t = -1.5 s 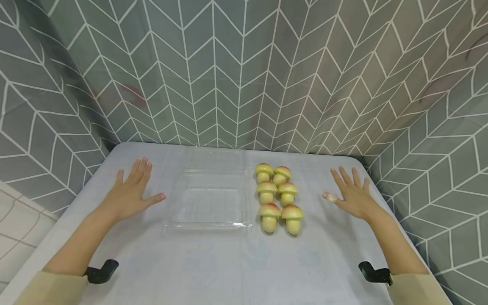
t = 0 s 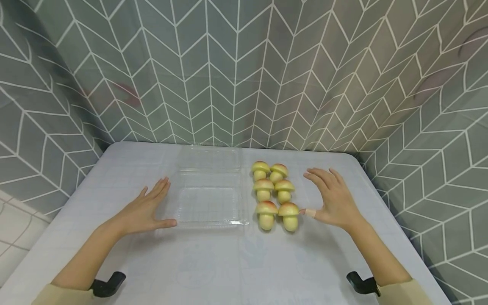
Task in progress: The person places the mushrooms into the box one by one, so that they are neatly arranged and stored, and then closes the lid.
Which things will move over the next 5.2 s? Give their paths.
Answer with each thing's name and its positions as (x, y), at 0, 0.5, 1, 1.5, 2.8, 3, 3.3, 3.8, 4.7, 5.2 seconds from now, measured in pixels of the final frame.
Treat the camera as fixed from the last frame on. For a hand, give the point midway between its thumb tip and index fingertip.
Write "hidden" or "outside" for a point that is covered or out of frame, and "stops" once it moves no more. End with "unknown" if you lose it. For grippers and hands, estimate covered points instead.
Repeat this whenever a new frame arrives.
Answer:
yellow toy mushroom with red-tipped cap: (290, 216) (290, 216) (290, 216) (290, 216) (292, 211) (295, 204) (301, 192) (306, 180) (294, 169) (290, 169)
right hand: (303, 193) (299, 202) (293, 212) (289, 217) (291, 214) (294, 207) (299, 194) (304, 179) (294, 168) (288, 168)

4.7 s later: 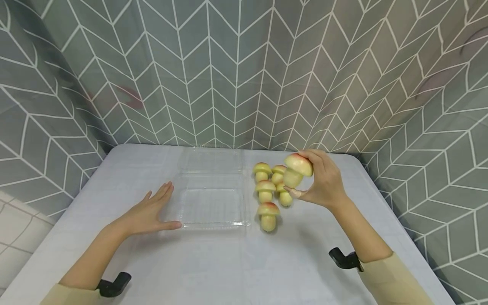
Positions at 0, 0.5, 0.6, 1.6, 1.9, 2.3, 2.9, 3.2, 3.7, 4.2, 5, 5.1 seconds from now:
yellow toy mushroom with red-tipped cap: (296, 169) (291, 170) (289, 170) (266, 168) (259, 168) (246, 169) (229, 172) (222, 173) (209, 173) (197, 183) (189, 205) (189, 205)
right hand: (295, 168) (290, 169) (287, 169) (263, 169) (255, 169) (241, 171) (223, 174) (216, 176) (203, 176) (190, 187) (185, 208) (186, 209)

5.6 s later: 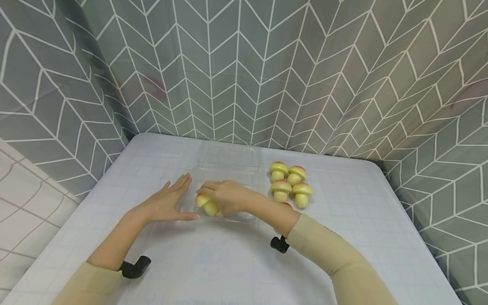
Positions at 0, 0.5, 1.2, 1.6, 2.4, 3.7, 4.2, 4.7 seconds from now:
right hand: (205, 205) (205, 205) (208, 200) (220, 194) (257, 187) (300, 189) (294, 198) (286, 211)

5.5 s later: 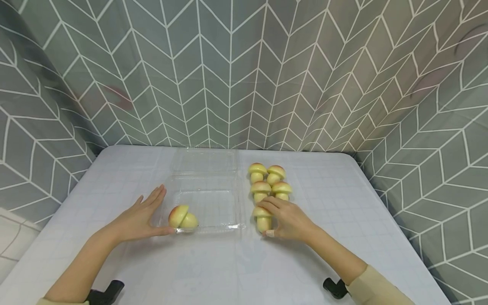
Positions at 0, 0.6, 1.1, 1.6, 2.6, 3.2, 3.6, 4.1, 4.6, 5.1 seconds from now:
yellow toy mushroom with red-tipped cap: (263, 219) (262, 221) (268, 215) (276, 207) (277, 191) (267, 182) (259, 177) (251, 176) (243, 175) (241, 175)
right hand: (259, 222) (259, 225) (266, 217) (273, 208) (274, 193) (266, 184) (258, 179) (249, 177) (240, 176) (238, 176)

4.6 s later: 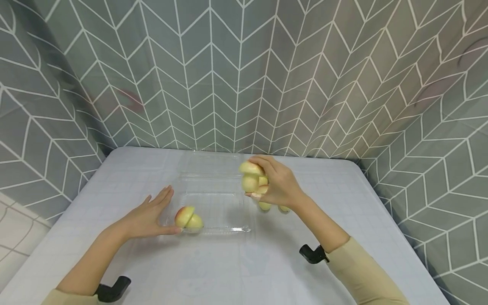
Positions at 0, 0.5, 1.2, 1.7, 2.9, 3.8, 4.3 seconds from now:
yellow toy mushroom with red-tipped cap: (251, 176) (249, 176) (242, 174) (232, 173) (201, 174) (187, 173) (183, 179)
right hand: (247, 178) (245, 178) (237, 175) (227, 175) (195, 176) (182, 176) (178, 184)

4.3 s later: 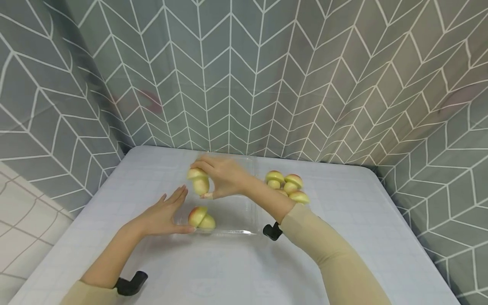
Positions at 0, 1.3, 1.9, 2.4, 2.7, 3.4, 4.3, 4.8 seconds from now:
yellow toy mushroom with red-tipped cap: (199, 180) (204, 198) (204, 196) stops
right hand: (194, 184) (201, 199) (203, 197) (212, 195) (218, 195) (246, 190) (273, 189) (287, 191)

